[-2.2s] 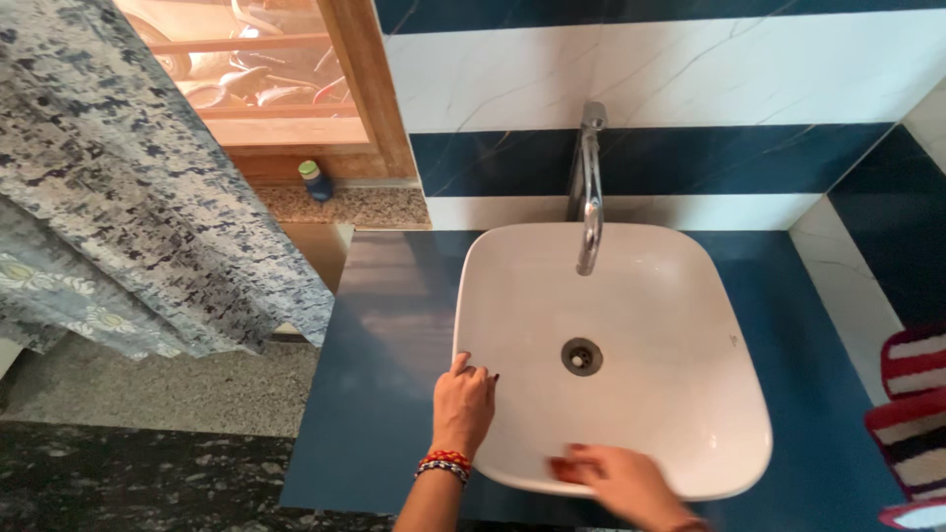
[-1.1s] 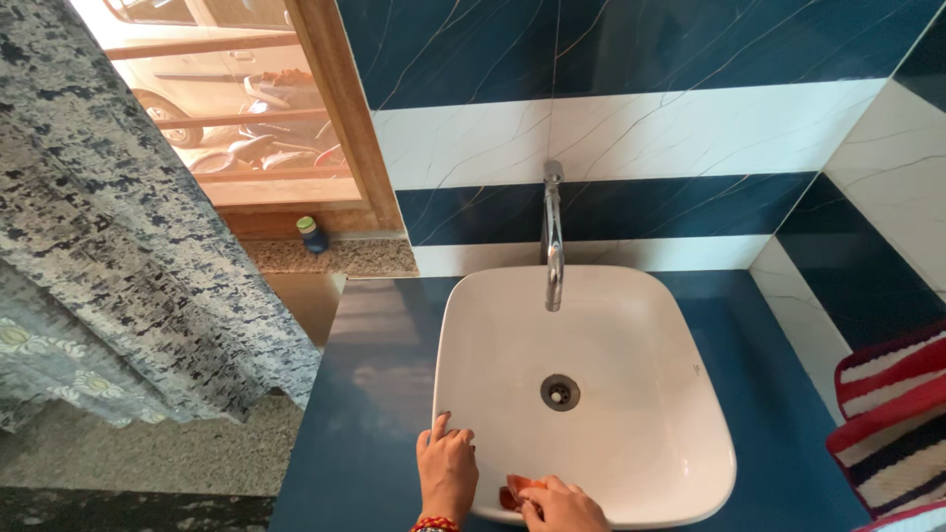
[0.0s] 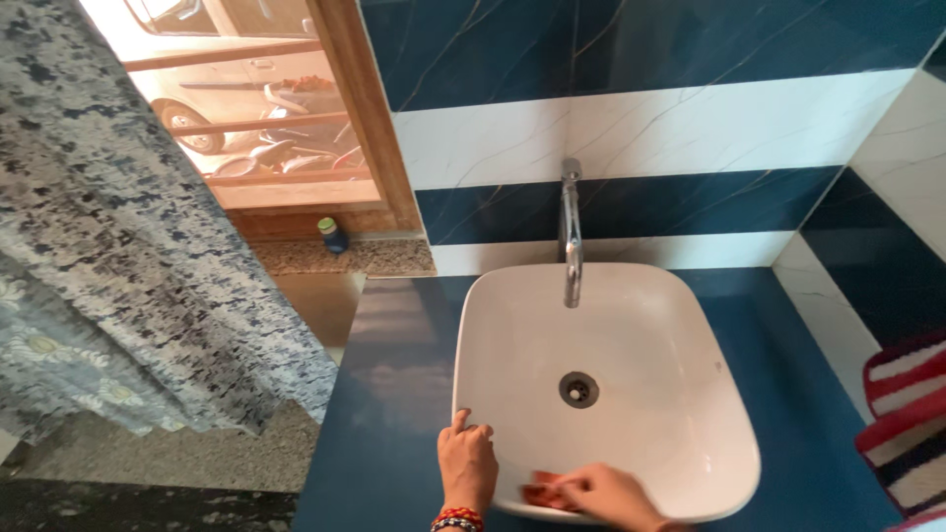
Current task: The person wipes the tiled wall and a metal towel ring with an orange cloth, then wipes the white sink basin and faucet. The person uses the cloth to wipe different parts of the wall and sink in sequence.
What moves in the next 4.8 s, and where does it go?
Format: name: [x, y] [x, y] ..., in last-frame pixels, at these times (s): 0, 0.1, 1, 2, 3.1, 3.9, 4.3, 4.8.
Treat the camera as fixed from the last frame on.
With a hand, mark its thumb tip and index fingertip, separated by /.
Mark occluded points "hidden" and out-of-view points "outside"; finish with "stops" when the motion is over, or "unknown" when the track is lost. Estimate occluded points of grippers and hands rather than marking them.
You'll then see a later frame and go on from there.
orange cloth: [544, 491] [532, 491] [567, 490] [588, 495] [653, 453] [512, 402] [571, 491] [498, 473]
left hand: [485, 442]/[491, 439] [486, 442]/[491, 439] [485, 443]/[489, 437] [488, 429]/[507, 403] [479, 428]/[494, 390] [473, 422]/[485, 383] [485, 410]/[484, 385] [487, 411]/[485, 388]
right hand: [570, 489]/[567, 491] [554, 494]/[558, 494] [586, 490]/[592, 494] [592, 499]/[613, 508] [635, 465]/[642, 466] [530, 422]/[516, 408] [595, 489]/[575, 492] [506, 483]/[505, 486]

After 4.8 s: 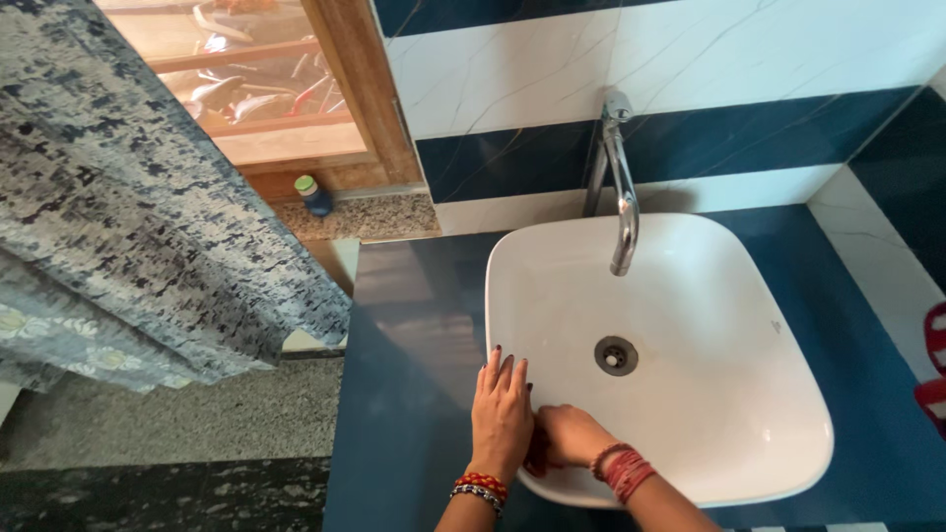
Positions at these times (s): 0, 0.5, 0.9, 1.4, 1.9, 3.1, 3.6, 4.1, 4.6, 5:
orange cloth: [537, 448] [704, 451] [592, 458] [608, 463] [646, 451] [432, 407] [481, 405] [472, 330] [504, 398] [490, 304]
left hand: [525, 386]/[520, 360] [528, 394]/[522, 371] [525, 395]/[520, 374] [524, 395]/[522, 376] [525, 395]/[522, 378] [404, 396]/[434, 380] [462, 390]/[474, 376] [434, 326]/[477, 310] [515, 391]/[531, 376] [507, 290]/[505, 270]
right hand: [546, 458]/[544, 460] [706, 443]/[709, 442] [593, 467]/[598, 454] [613, 468]/[618, 462] [644, 460]/[653, 450] [443, 410]/[446, 369] [515, 389]/[527, 368] [518, 392]/[523, 379] [535, 385]/[534, 378] [549, 397]/[550, 392]

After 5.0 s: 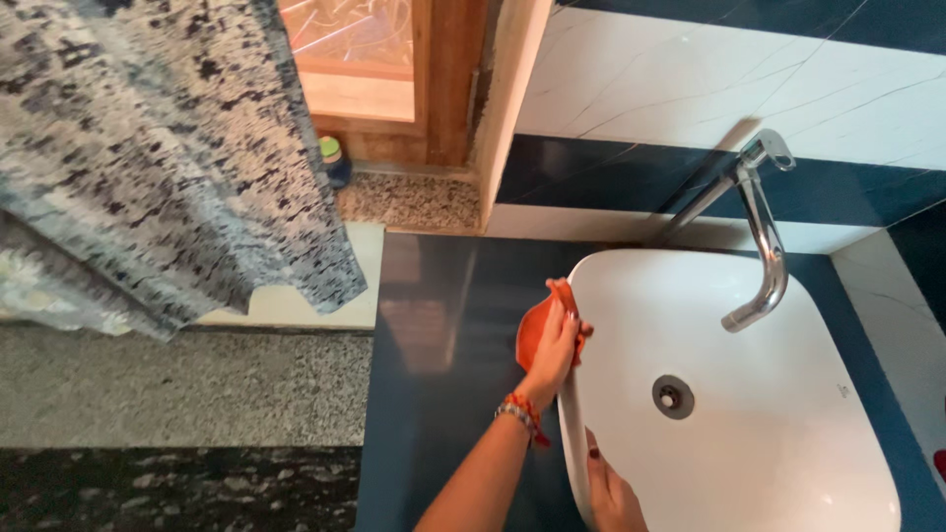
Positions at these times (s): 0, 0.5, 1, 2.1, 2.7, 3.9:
orange cloth: [544, 328] [538, 374] [536, 322] [535, 340] [530, 334] [539, 333]
left hand: [573, 318]/[564, 291] [571, 392]/[558, 364] [575, 332]/[562, 298] [570, 358]/[549, 295] [563, 354]/[544, 303] [560, 376]/[541, 317]
right hand: [596, 444]/[587, 432] [600, 444]/[591, 432] [602, 444]/[592, 430] [550, 489]/[583, 435] [664, 492]/[658, 496] [664, 499]/[656, 513]

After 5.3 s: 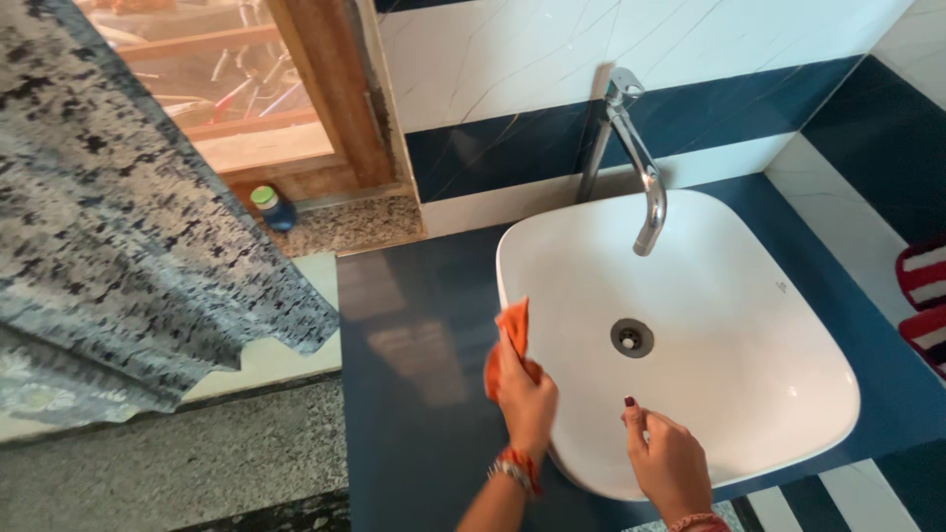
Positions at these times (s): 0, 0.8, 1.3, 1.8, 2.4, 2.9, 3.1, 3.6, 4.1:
orange cloth: [506, 343] [500, 363] [498, 368] [517, 411] [678, 487] [549, 471] [575, 463] [724, 486] [567, 455]
left hand: [539, 374]/[499, 325] [542, 383]/[519, 352] [537, 386]/[522, 364] [559, 423]/[535, 403] [672, 463]/[660, 449] [552, 470]/[555, 434] [568, 468]/[559, 436] [710, 443]/[663, 489] [529, 440]/[545, 407]
right hand: [630, 406]/[630, 422] [625, 413]/[628, 431] [619, 424]/[623, 438] [745, 391]/[742, 386] [783, 366]/[774, 371] [793, 362]/[785, 373] [795, 362]/[787, 374] [792, 360]/[782, 374] [798, 358]/[790, 373]

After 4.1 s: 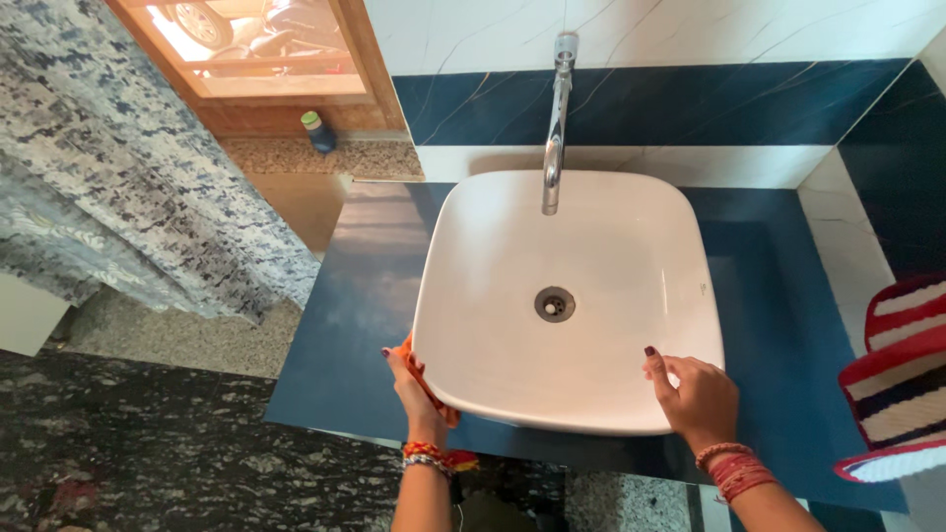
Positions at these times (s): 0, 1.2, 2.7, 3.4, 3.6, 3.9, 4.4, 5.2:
orange cloth: [420, 378] [412, 367] [602, 448] [542, 451] [532, 451] [627, 444] [571, 447] [664, 450]
left hand: [385, 354]/[420, 338] [388, 364]/[421, 354] [545, 424]/[574, 432] [507, 379]/[505, 339] [513, 401]/[516, 358] [508, 405]/[516, 370] [495, 405]/[510, 382] [585, 430]/[587, 385]
right hand: [647, 354]/[651, 372] [653, 356]/[653, 374] [639, 460]/[621, 448] [571, 442]/[554, 420] [570, 444]/[553, 421] [645, 443]/[636, 424] [590, 443]/[583, 425] [687, 435]/[684, 429]

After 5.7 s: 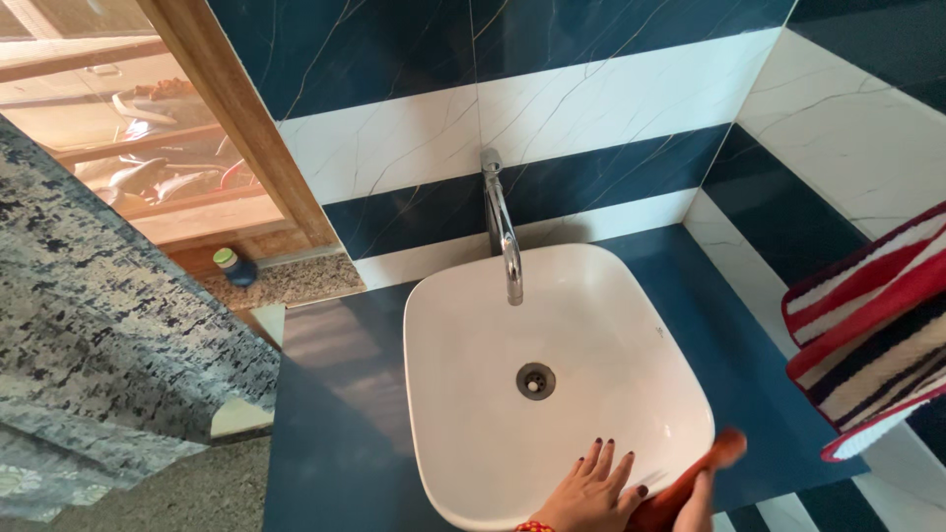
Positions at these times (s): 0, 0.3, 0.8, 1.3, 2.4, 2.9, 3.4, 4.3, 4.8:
orange cloth: [686, 482] [681, 485] [694, 384] [701, 417] [696, 387] [684, 365] [684, 362] [687, 361] [679, 348]
left hand: [638, 491]/[626, 456] [635, 497]/[634, 477] [655, 470]/[651, 462] [682, 454]/[660, 430] [679, 457]/[661, 438] [556, 395]/[540, 378] [421, 413]/[399, 360] [423, 415]/[403, 359] [426, 404]/[403, 357]
right hand: [700, 446]/[688, 436] [697, 430]/[696, 422] [687, 392]/[693, 383] [690, 420]/[701, 408] [682, 403]/[698, 386] [675, 389]/[695, 364] [672, 382]/[692, 363] [674, 381]/[695, 355] [670, 362]/[676, 341]

